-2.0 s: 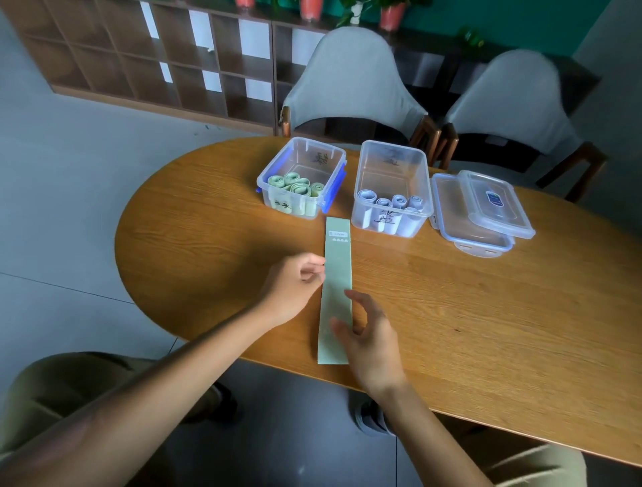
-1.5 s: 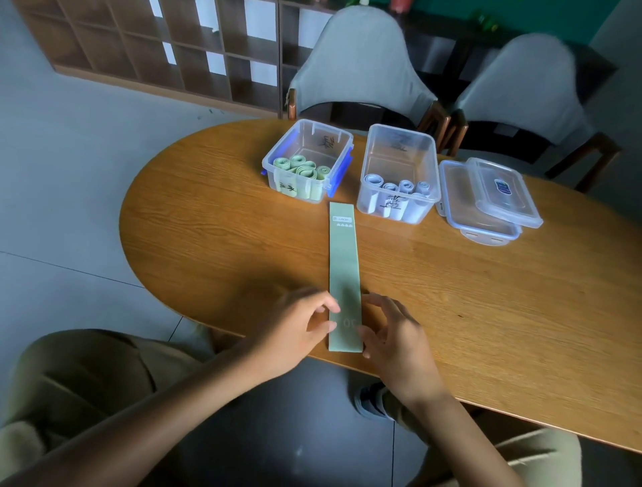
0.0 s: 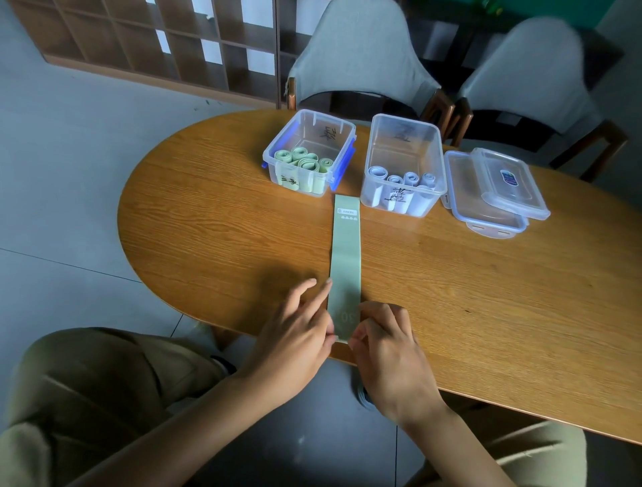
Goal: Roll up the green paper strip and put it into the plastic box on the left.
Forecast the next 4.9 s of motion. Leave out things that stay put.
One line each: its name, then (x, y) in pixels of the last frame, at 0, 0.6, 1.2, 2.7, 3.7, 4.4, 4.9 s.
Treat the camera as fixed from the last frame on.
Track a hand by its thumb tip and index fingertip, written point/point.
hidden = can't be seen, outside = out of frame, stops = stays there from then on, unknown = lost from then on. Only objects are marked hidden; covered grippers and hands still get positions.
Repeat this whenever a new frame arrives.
green paper strip: (346, 269) (346, 268) (345, 270) (345, 266) (347, 238) stops
left hand: (337, 338)/(327, 339) (325, 338)/(327, 333) (325, 345)/(333, 346) (329, 327)/(326, 322) (328, 257)/(332, 254) (323, 265)/(330, 258) (338, 283)/(339, 272)
right hand: (355, 335)/(357, 339) (358, 339)/(361, 328) (362, 354)/(356, 356) (358, 328)/(358, 327) (359, 274)/(361, 255) (354, 249)/(361, 222) (383, 245)/(374, 232)

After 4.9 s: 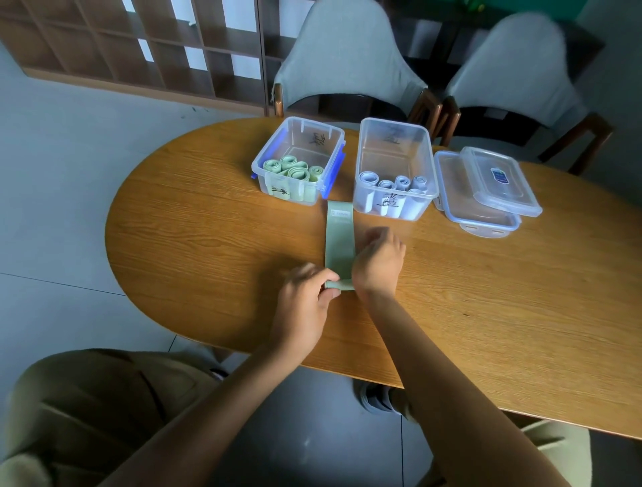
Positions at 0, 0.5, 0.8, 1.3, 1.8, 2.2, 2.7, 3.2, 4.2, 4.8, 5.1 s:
green paper strip: (340, 248) (345, 264) (345, 263) (337, 267) (332, 270) (332, 270) (331, 262) (331, 251) (330, 262) stops
left hand: (334, 293)/(334, 282) (328, 309)/(332, 295) (329, 304)/(329, 286) (310, 329)/(319, 293) (322, 340)/(327, 312) (311, 333)/(325, 306) (319, 326)/(321, 289) (321, 296)/(323, 258) (321, 295)/(320, 278) (311, 305)/(313, 273) (307, 313)/(318, 279)
right hand: (377, 252)/(368, 239) (371, 313)/(361, 300) (358, 320)/(354, 295) (351, 330)/(353, 298) (352, 341)/(345, 303) (356, 340)/(349, 309) (339, 313)/(345, 282) (336, 278)/(339, 252) (371, 282)/(345, 279) (345, 296)/(337, 277) (345, 315)/(339, 286)

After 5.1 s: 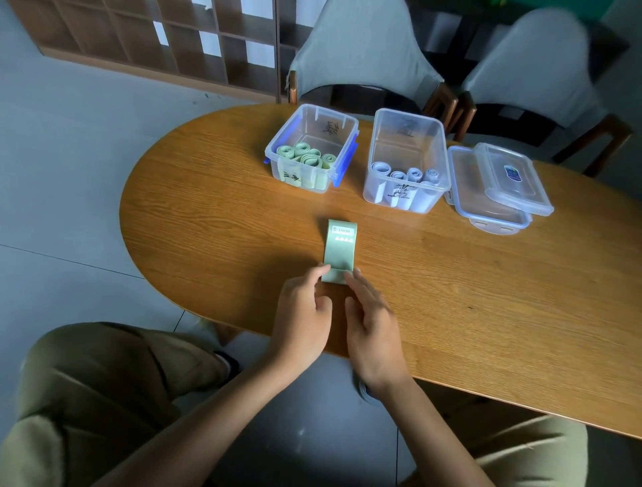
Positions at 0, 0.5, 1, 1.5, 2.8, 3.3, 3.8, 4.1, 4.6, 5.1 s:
green paper strip: (339, 252) (341, 246) (341, 241) (342, 236) (332, 255) (333, 249) (328, 240) (327, 236) (327, 230) (314, 218)
left hand: (315, 297)/(326, 264) (314, 296)/(330, 260) (322, 270)/(336, 234) (323, 263)/(333, 233) (317, 299)/(325, 258) (316, 268)/(324, 233) (325, 254)/(323, 228) (326, 249)/(321, 228) (325, 238)/(321, 225) (305, 223)/(304, 218)
right hand: (352, 300)/(347, 272) (358, 288)/(352, 253) (361, 286)/(355, 253) (365, 279)/(356, 238) (349, 289)/(339, 255) (346, 280)/(342, 253) (345, 254)/(337, 227) (344, 250)/(335, 218) (338, 238)/(338, 213) (332, 218)/(328, 200)

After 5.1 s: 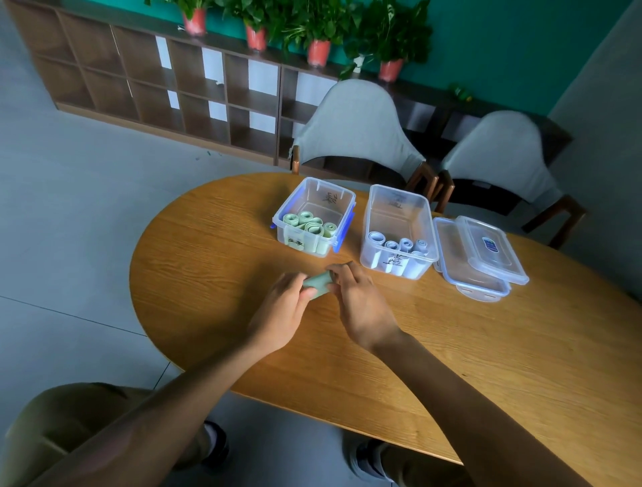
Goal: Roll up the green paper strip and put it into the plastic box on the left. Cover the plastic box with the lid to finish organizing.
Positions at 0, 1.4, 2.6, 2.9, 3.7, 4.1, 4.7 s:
green paper strip: (318, 284) (323, 214) stops
left hand: (309, 288)/(306, 282) (298, 284)/(291, 262) (298, 283)/(291, 261) (297, 284)/(290, 262) (296, 288)/(290, 266) (300, 286)/(293, 266) (302, 285)/(294, 267)
right hand: (334, 284)/(330, 267) (334, 214)/(322, 203) (339, 212)/(321, 205) (340, 205)/(328, 203) (454, 255)/(475, 240) (470, 248)/(518, 242) (465, 253)/(511, 247)

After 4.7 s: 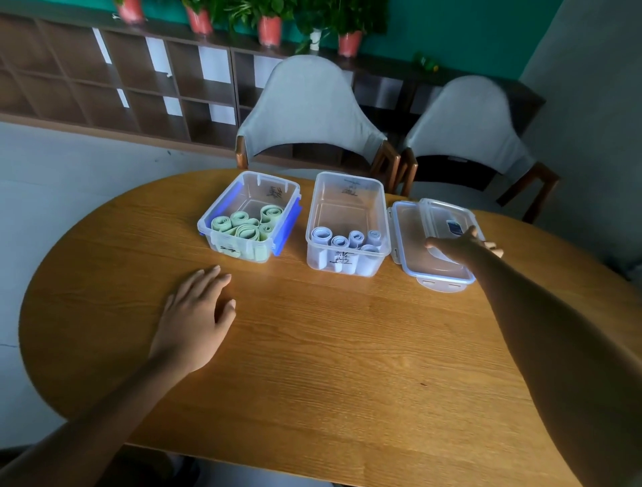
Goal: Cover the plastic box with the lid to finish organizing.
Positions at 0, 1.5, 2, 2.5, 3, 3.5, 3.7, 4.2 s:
clear plastic box with blue latches: (250, 218) (250, 218) (250, 218) (250, 218) (249, 219) (232, 230) stops
clear lid with blue label: (452, 230) (266, 190) (260, 196) (236, 197) (243, 201) (225, 208) stops
left hand: (232, 300)/(228, 278) (226, 302)/(225, 283) (190, 214)/(190, 209) (211, 205)/(205, 211) (211, 205)/(207, 197) (200, 212)/(189, 210) (200, 209)/(188, 207) (208, 213)/(189, 218)
right hand: (424, 240)/(475, 227) (226, 213)/(283, 194) (226, 216)/(276, 205) (239, 218)/(257, 215) (240, 233)/(252, 214) (240, 231)/(248, 213) (241, 228)/(250, 213) (256, 227)/(268, 211)

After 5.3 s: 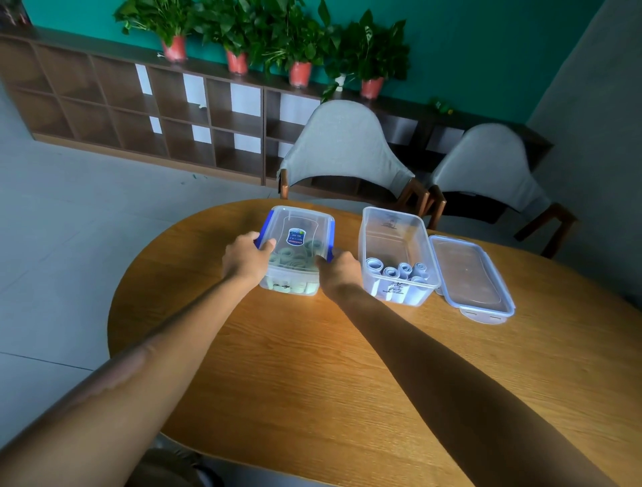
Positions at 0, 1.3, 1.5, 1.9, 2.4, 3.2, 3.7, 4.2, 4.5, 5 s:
clear lid with blue rim and flaps: (471, 277) (478, 276) (481, 277) (494, 238) (444, 243) (411, 247) (408, 234) (407, 235) (405, 240) (404, 245)
left hand: (270, 236)/(264, 243) (377, 273)/(376, 263) (377, 274)/(376, 263) (384, 278)/(376, 283) (380, 274)/(377, 267) (375, 254)/(367, 269) (370, 248)/(356, 240) (369, 249)/(353, 237) (366, 251)/(353, 241) (365, 250)/(355, 254)
right hand: (320, 256)/(323, 259) (447, 301)/(476, 281) (466, 303)/(472, 278) (513, 257)/(514, 252) (431, 267)/(425, 243) (438, 262)/(438, 274) (433, 255)/(435, 262) (432, 260)/(433, 265) (430, 260)/(431, 266) (429, 263)/(438, 264)

